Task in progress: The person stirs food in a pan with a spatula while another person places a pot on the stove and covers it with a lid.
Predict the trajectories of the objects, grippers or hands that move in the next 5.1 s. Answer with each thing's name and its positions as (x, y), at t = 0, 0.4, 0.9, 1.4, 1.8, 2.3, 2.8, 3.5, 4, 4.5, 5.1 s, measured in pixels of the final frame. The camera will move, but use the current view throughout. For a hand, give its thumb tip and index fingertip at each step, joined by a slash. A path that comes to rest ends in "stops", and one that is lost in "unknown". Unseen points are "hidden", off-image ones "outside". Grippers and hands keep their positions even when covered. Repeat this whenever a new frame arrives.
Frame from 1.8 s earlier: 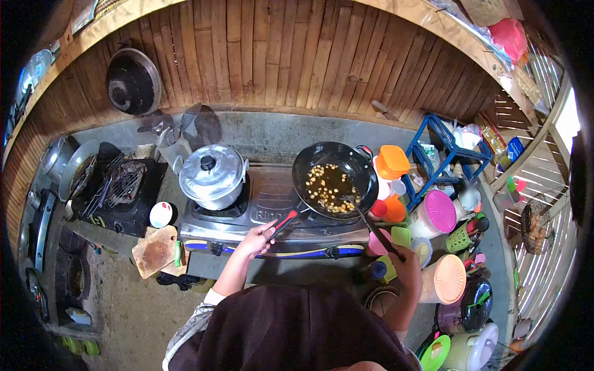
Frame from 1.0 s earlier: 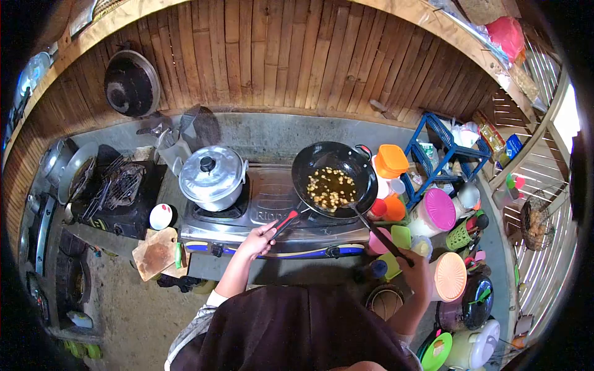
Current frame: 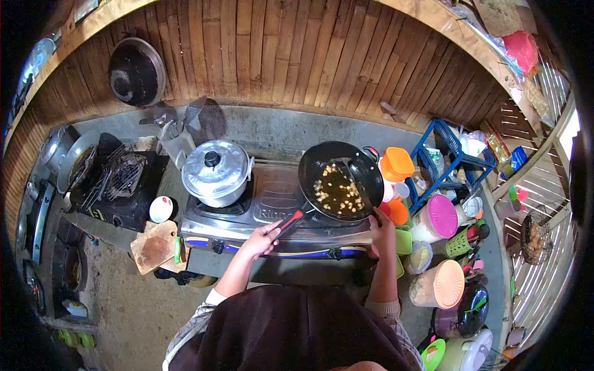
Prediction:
metal spatula with dark handle: (361, 191) (375, 216) (380, 234) (385, 239) (357, 220) (363, 193) (377, 215) (394, 238) (372, 231) (354, 207) (362, 199)
right hand: (371, 215)/(375, 208) (387, 239)/(390, 229) (406, 262)/(407, 253) (405, 267)/(406, 257) (373, 247)/(376, 238) (369, 214)/(374, 206) (391, 241)/(394, 231) (412, 264)/(416, 253) (388, 258)/(392, 248) (364, 233)/(366, 223) (371, 222)/(375, 212)

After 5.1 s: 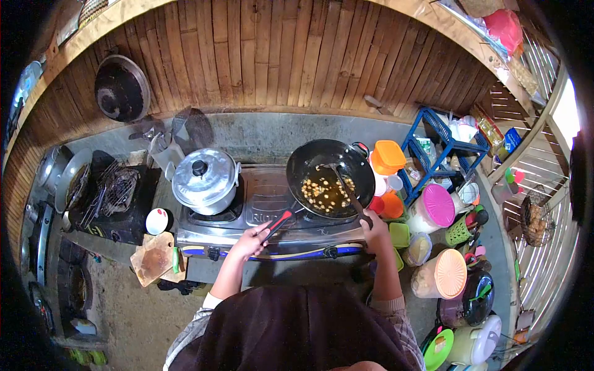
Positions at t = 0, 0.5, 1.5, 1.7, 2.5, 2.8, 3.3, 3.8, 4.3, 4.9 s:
metal spatula with dark handle: (352, 196) (372, 224) (366, 222) (359, 211) (358, 205) (371, 223) (387, 239) (379, 236) (352, 214) (351, 198)
right hand: (362, 218)/(366, 207) (390, 248)/(392, 239) (383, 247)/(386, 237) (372, 235)/(375, 224) (369, 231)/(373, 222) (388, 249)/(391, 238) (409, 265)/(410, 255) (400, 261)/(402, 252) (368, 241)/(373, 230) (360, 222)/(363, 211)

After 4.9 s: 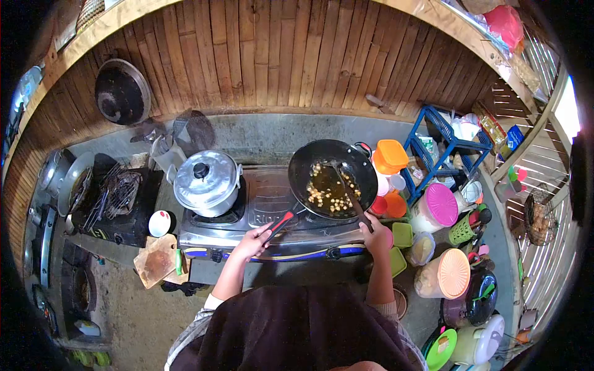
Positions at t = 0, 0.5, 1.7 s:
metal spatula with dark handle: (353, 198) (375, 227) (370, 227)
right hand: (362, 222)/(366, 212) (390, 251)/(393, 244) (390, 250)/(393, 242)

